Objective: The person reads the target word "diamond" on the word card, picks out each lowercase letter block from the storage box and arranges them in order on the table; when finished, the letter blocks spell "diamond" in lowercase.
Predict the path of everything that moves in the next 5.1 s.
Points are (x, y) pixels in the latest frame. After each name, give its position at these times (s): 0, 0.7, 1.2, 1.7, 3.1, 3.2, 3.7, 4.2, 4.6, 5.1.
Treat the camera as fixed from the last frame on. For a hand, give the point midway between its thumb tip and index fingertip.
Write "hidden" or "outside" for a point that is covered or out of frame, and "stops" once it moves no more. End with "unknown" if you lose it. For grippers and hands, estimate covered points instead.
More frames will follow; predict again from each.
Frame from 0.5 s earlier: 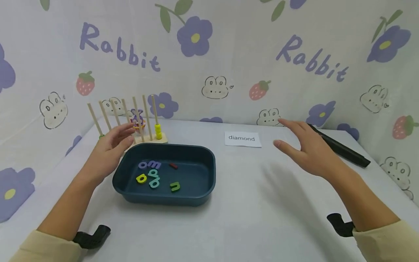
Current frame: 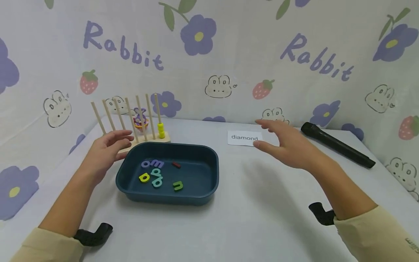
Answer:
teal letter d block: (156, 172) (156, 172) (156, 172) (156, 172) (156, 172) (156, 172) (157, 171) (158, 167) (160, 162) (172, 149)
left hand: (141, 134) (147, 141) (147, 147) stops
right hand: (254, 133) (217, 133) (195, 137) (177, 142) (161, 169) (161, 171) (162, 171) (162, 165) (165, 160) (172, 146)

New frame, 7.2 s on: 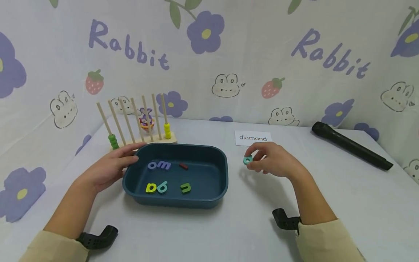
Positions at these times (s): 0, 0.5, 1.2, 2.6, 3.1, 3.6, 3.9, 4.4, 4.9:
teal letter d block: (247, 160) (244, 170) stops
right hand: (247, 159) (245, 169) (245, 170) (202, 137) (191, 144) (190, 159) (187, 164) (188, 168) (187, 170)

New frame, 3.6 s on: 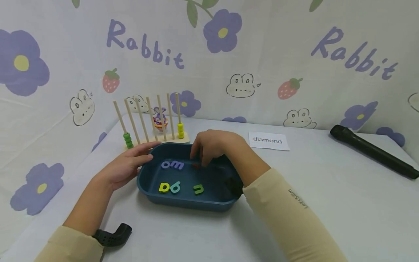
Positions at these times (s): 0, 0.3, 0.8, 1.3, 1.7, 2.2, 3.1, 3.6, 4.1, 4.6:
red letter i block: (196, 165) (195, 166) (193, 167) (192, 169) (186, 167) (200, 159) (254, 173) (272, 181) (270, 182) (267, 178)
right hand: (203, 159) (200, 164) (201, 168) (200, 171) (194, 165) (207, 155) (255, 166) (273, 174) (270, 176) (266, 170)

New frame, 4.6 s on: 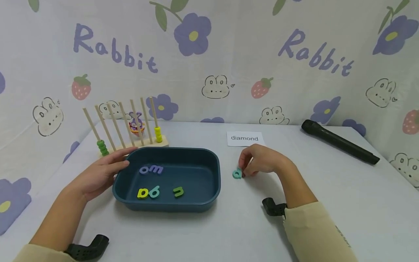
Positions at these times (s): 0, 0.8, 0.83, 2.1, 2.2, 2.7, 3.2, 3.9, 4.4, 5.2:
yellow letter a block: (143, 193) (143, 193) (143, 193) (143, 193) (143, 193) (143, 193) (143, 193) (143, 193) (142, 193) (145, 178)
right hand: (243, 168) (244, 170) (244, 170) (242, 149) (239, 146) (202, 141) (178, 149) (153, 170) (150, 190) (153, 176)

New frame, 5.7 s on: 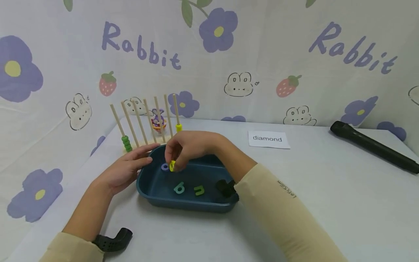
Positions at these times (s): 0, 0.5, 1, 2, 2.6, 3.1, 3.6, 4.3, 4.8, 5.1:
yellow letter a block: (172, 166) (191, 159) (207, 154) (254, 153) (279, 160) (278, 170) (275, 175) stops
right hand: (179, 164) (194, 159) (211, 155) (254, 154) (274, 160) (275, 169) (272, 174) (271, 174) (270, 165) (261, 156)

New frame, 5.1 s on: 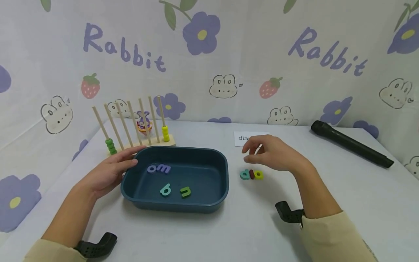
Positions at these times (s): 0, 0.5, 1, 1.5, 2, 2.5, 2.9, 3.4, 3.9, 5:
purple letter m block: (164, 169) (164, 169) (164, 169) (164, 169) (164, 169) (166, 173) (166, 175) (167, 176) (173, 180) (200, 157)
right hand: (245, 155) (218, 143) (187, 141) (175, 150) (172, 164) (173, 171) (173, 172) (175, 172) (177, 172) (204, 154)

